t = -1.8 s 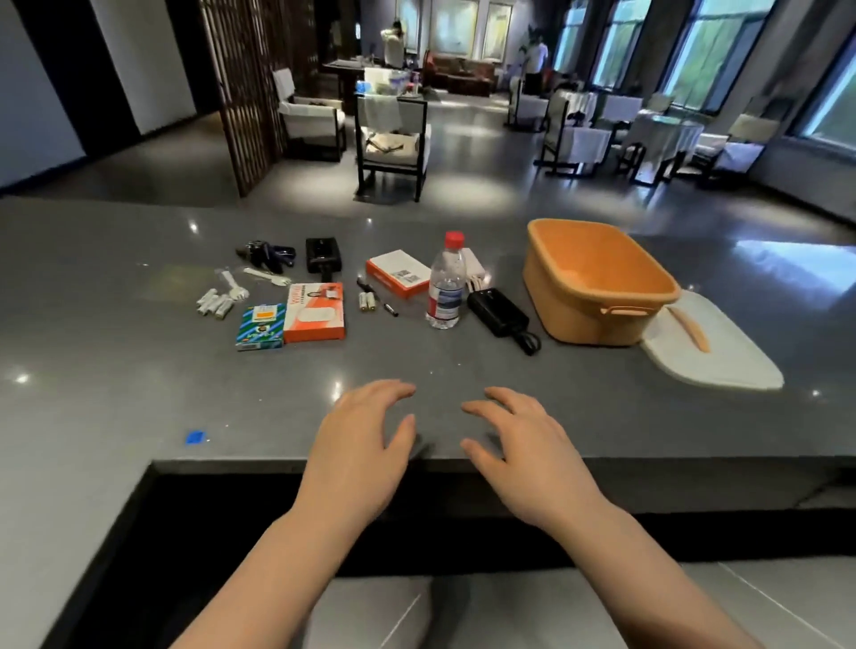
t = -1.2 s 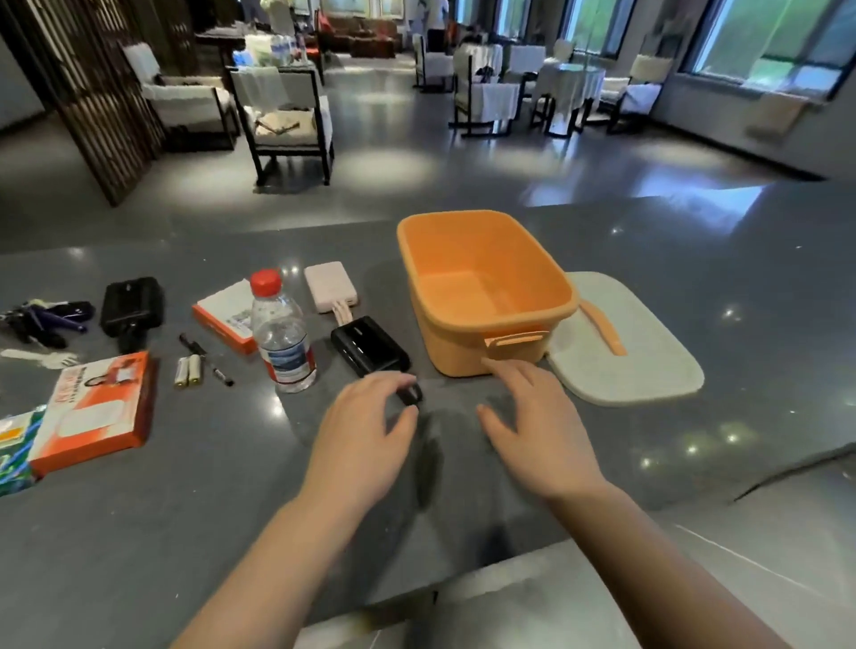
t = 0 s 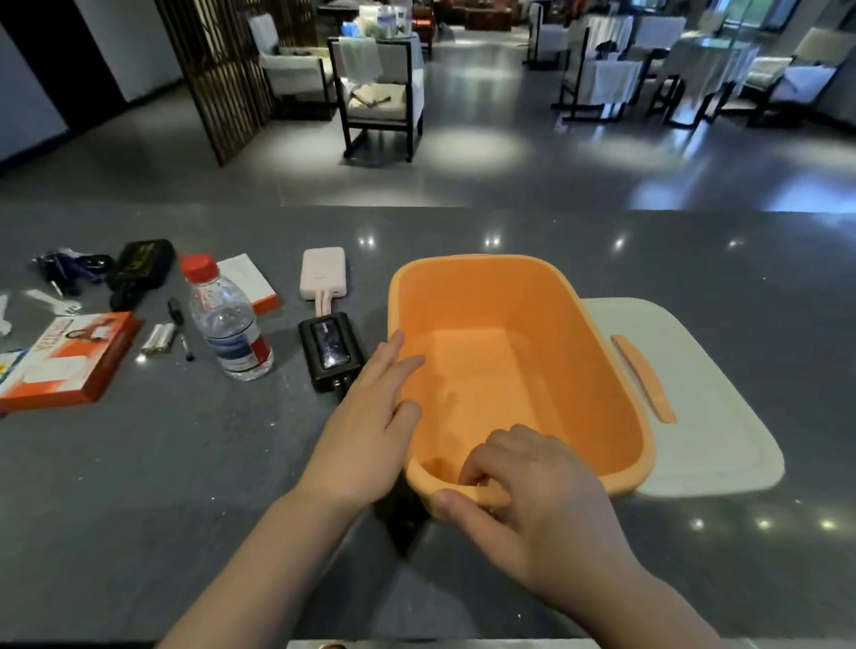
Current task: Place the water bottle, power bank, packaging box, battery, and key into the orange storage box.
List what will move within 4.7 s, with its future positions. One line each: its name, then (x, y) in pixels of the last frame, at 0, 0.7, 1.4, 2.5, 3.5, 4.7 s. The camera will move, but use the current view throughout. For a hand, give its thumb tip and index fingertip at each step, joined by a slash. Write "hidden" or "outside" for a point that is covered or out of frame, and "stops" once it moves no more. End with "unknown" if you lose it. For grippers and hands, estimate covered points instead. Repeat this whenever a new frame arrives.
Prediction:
orange storage box: (515, 377) (515, 440) stops
water bottle with red cap: (229, 321) (229, 321) (224, 307) (426, 256) (414, 393) (425, 394)
black power bank with strap: (330, 351) (330, 351) (318, 350) (458, 357) stops
pink power bank: (322, 272) (322, 272) (322, 272) (322, 272) (322, 272) (322, 291)
left hand: (409, 394)/(426, 347) (294, 407)/(291, 366) (247, 333)/(214, 284) (453, 276)/(424, 223) (374, 310)/(381, 278) (239, 301)/(239, 281)
right hand: (433, 500)/(466, 499) (302, 473)/(313, 468) (294, 375)/(349, 348) (449, 364)/(469, 350) (388, 372)/(420, 369) (335, 299)/(306, 277)

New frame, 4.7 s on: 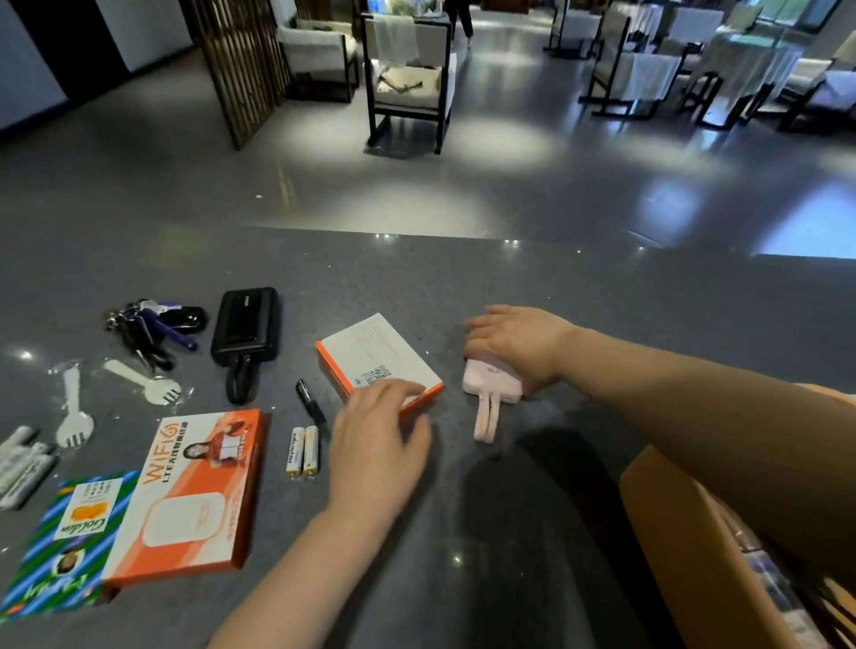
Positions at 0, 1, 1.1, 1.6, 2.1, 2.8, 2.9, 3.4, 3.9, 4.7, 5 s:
pink power bank: (492, 375) (684, 377) (799, 399) (833, 522) (827, 551) (818, 548) (819, 541) (797, 499) outside stops
white and orange box with QR codes: (379, 363) (426, 399) (479, 379) (809, 440) (824, 475) (840, 488) (838, 484) (824, 493) outside (793, 568) (798, 541)
left hand: (426, 413)/(424, 383) (475, 400)/(435, 338) (531, 384)/(492, 312) outside/(817, 333) outside/(841, 378) outside/(848, 377) outside/(847, 375) outside/(841, 388) outside (757, 511)/(733, 443) (551, 478)/(538, 425)
right hand: (513, 388)/(468, 353) (642, 412)/(690, 335) (750, 422)/(792, 358) (783, 527)/(827, 498) (767, 554)/(832, 534) (797, 522)/(739, 492) (814, 534)/(754, 480) (751, 512)/(797, 449) outside (790, 484)/(788, 440) (597, 450)/(593, 391)

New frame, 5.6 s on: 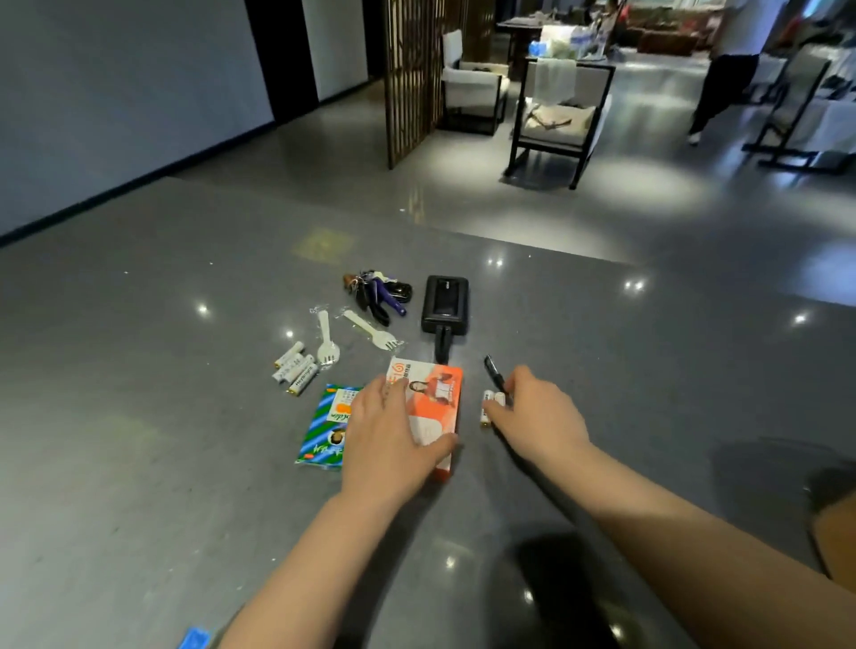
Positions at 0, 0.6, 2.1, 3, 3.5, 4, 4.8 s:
orange WiFi packaging box: (421, 412) (430, 419) (427, 437) (481, 419) outside outside outside
pair of white batteries: (492, 407) (489, 420) (503, 454) (572, 463) outside outside outside
left hand: (454, 431)/(404, 374) (470, 443)/(418, 370) (466, 456)/(413, 381) (524, 451)/(480, 359) outside outside outside
right hand: (490, 399)/(508, 391) (478, 436)/(506, 420) (502, 484)/(475, 430) (571, 499)/(555, 439) outside outside outside

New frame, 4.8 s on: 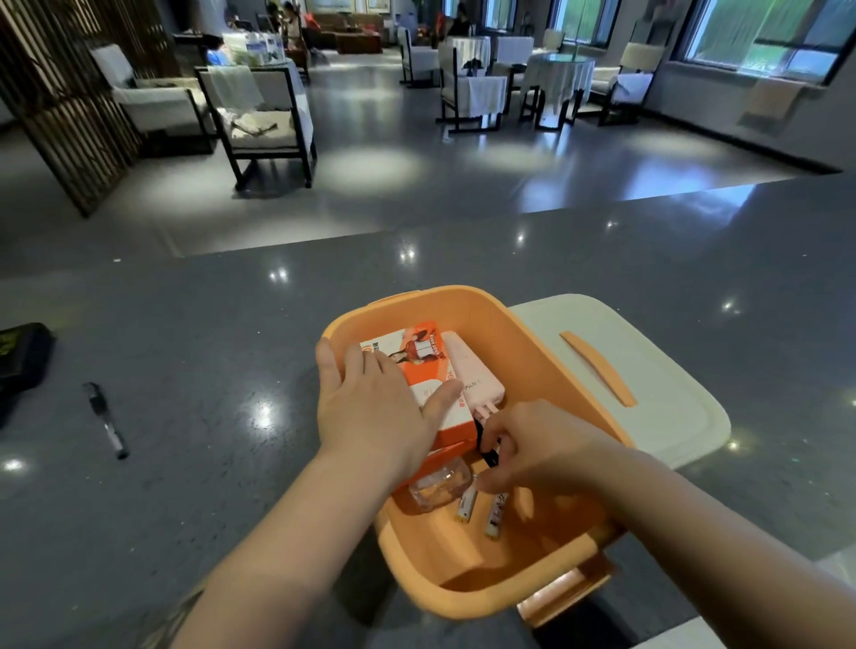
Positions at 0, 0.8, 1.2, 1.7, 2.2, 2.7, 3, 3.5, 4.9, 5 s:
green and blue striped box: outside outside outside outside (288, 335) (487, 303) (479, 328) (466, 357) stops
black pen: (106, 420) (106, 420) (106, 420) (120, 389) (404, 331) (548, 316) (528, 313) (520, 317) (504, 496) (497, 485)
left hand: (461, 372)/(388, 353) (117, 431)/(104, 406) outside outside (324, 369)/(297, 271) (508, 284)/(485, 247) (501, 302)/(454, 278) (494, 316)/(468, 295) (421, 365)/(416, 341) (417, 362)/(413, 343)
right hand: (470, 477)/(473, 451) (69, 470)/(92, 438) (47, 449)/(71, 406) (118, 404)/(131, 409) (402, 358)/(411, 372) (555, 345)/(562, 359) (538, 340)/(544, 349) (529, 344)/(536, 355) (472, 449)/(486, 447) (474, 428)/(479, 437)

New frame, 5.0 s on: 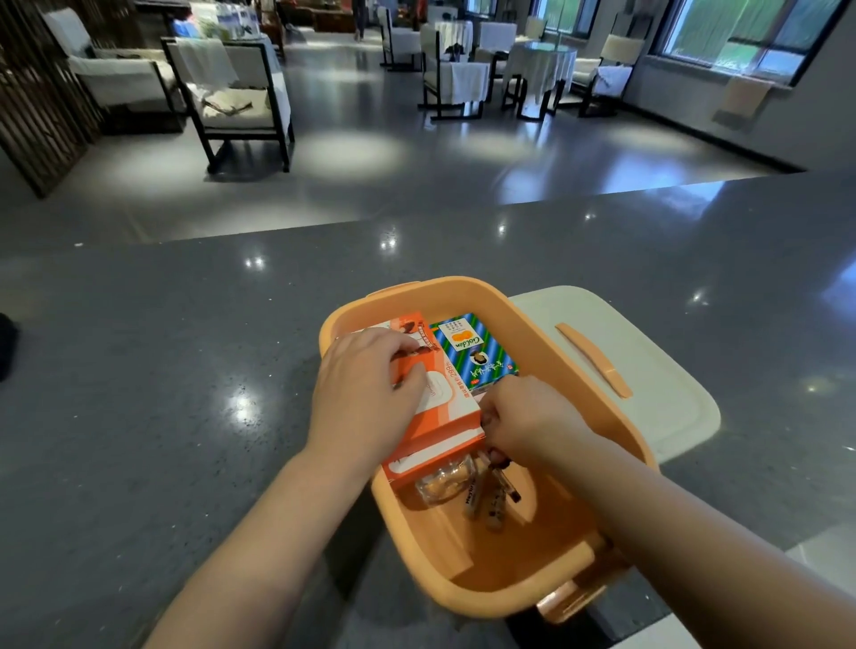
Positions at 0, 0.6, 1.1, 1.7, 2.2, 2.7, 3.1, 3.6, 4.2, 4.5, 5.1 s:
two wrapped white plastic sporks: outside outside outside outside outside outside outside outside outside outside (20, 461)
left hand: (424, 356)/(418, 336) (290, 384)/(292, 361) outside outside outside outside outside outside outside outside outside
right hand: (478, 422)/(482, 431) (425, 349)/(419, 335) outside outside outside outside outside outside outside outside outside

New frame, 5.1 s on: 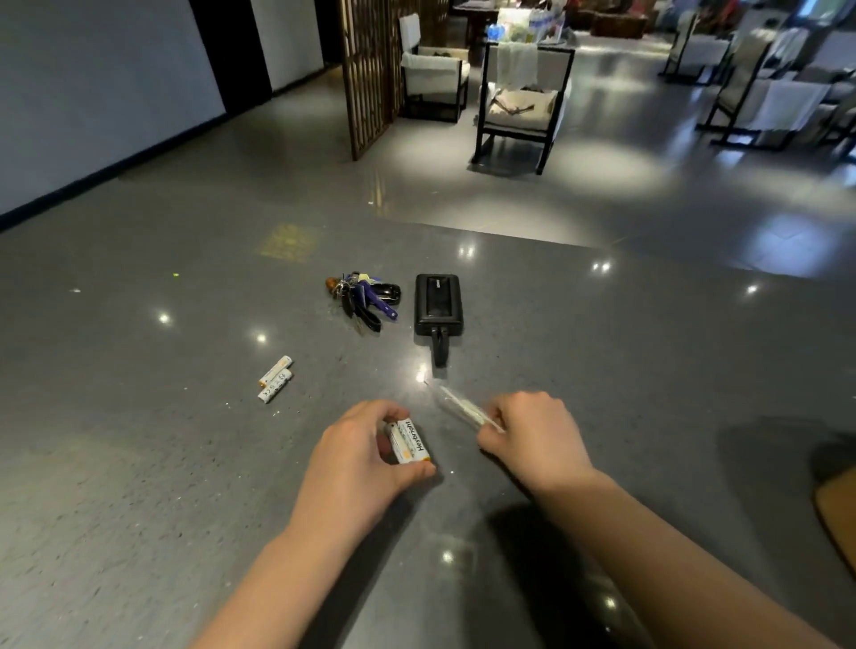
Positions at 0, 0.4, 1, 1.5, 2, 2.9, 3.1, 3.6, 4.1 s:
two wrapped white plastic sporks: (473, 411) (799, 442) outside hidden hidden hidden hidden hidden hidden
pair of white batteries: (408, 442) outside outside outside outside hidden hidden hidden hidden
bunch of keys: (364, 298) (364, 298) (364, 298) (364, 298) (364, 298) (364, 298) (364, 298) (370, 302) (382, 318)
black power bank with strap: (439, 304) (439, 304) (439, 304) (439, 304) (439, 304) (439, 304) (439, 304) (435, 301) (454, 329)
left hand: (435, 477)/(413, 424) (809, 513)/(788, 429) outside outside outside (528, 464)/(515, 442) (403, 409)/(392, 388) (352, 282)/(347, 274) (367, 308)/(367, 300)
right hand: (489, 423)/(496, 424) (851, 487)/(852, 496) outside outside outside (598, 468)/(593, 465) (482, 411)/(466, 395) (402, 317)/(452, 288) (426, 339)/(472, 315)

